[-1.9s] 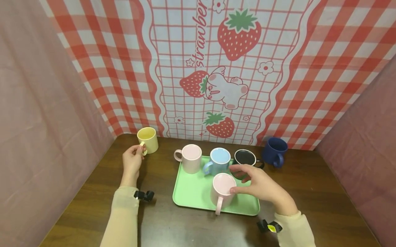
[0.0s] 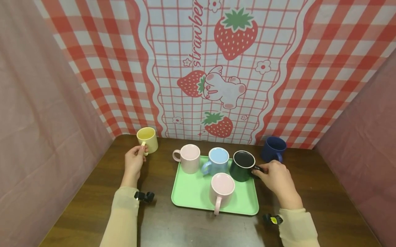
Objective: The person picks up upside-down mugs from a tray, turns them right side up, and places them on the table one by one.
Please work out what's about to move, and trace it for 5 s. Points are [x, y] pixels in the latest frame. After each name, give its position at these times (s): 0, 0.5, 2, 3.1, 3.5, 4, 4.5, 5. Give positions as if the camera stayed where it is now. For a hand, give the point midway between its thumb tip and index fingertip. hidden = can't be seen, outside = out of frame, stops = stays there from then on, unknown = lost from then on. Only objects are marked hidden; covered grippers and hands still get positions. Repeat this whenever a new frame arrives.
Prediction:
black mug: [242, 165] [242, 165] [242, 165] [246, 164] [248, 162] [247, 154] [246, 149] [244, 148]
left hand: [150, 146] [150, 146] [159, 146] [158, 146] [154, 146] [153, 141] [183, 139] [207, 148]
right hand: [258, 172] [258, 172] [260, 171] [268, 159] [269, 158] [257, 161] [247, 162] [241, 164]

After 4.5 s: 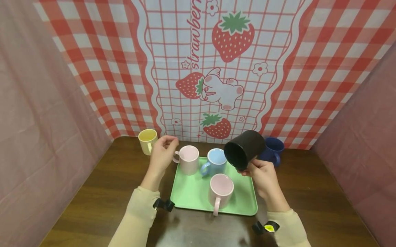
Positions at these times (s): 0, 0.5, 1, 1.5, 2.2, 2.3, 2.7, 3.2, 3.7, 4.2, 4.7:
black mug: [244, 150] [243, 149] [236, 149] [236, 150] [232, 151] [231, 150] [231, 150] [229, 149] [228, 148] [222, 145] [208, 137]
left hand: [182, 140] [206, 149] [220, 159] [226, 165] [230, 169] [231, 170] [233, 171] [230, 169] [228, 168] [221, 164] [207, 154]
right hand: [245, 162] [239, 165] [234, 167] [231, 166] [229, 169] [229, 169] [230, 170] [226, 171] [225, 170] [229, 167] [235, 168]

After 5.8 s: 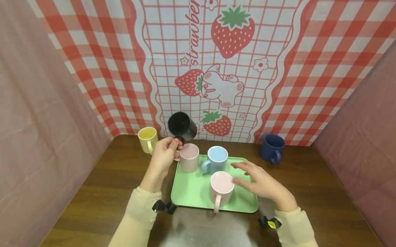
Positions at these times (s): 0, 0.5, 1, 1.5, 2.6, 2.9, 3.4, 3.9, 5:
black mug: [183, 128] [177, 128] [172, 129] [169, 134] [172, 139] stops
left hand: [184, 142] [180, 141] [175, 141] [172, 144] [173, 148] stops
right hand: [235, 172] [232, 176] [229, 181] stops

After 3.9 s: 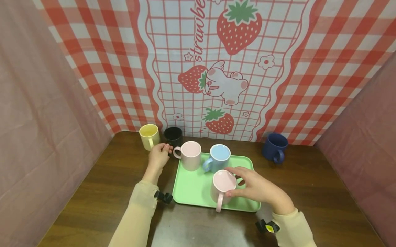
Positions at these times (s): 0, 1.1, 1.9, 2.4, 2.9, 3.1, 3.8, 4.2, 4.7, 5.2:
pink mug: [191, 156] [191, 156] [191, 156] [192, 156] [193, 157] [193, 157] [199, 156] stops
left hand: [175, 146] [175, 145] [178, 144] [183, 151] [184, 154] [184, 154] [191, 152] stops

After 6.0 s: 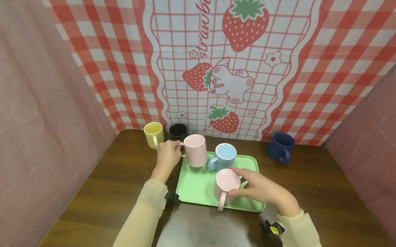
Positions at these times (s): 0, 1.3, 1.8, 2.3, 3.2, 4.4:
pink mug: [196, 150] [188, 133] [186, 135] [189, 135] [206, 138] [224, 142]
left hand: [185, 145] [195, 144] [201, 149] [206, 151] [222, 157] [234, 165]
right hand: [231, 180] [232, 180] [232, 181] [232, 180] [230, 163] [229, 164]

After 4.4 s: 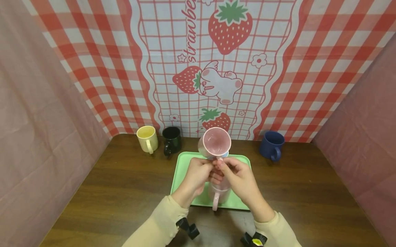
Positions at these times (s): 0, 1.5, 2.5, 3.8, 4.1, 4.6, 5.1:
pink mug: [215, 143] [220, 143] [244, 138] [252, 139] [253, 140] [247, 142] [243, 138]
left hand: [225, 164] [231, 166] [219, 162] [229, 178] stops
right hand: [220, 163] [229, 160] [253, 149] [259, 147] [260, 148] [252, 149] [247, 144]

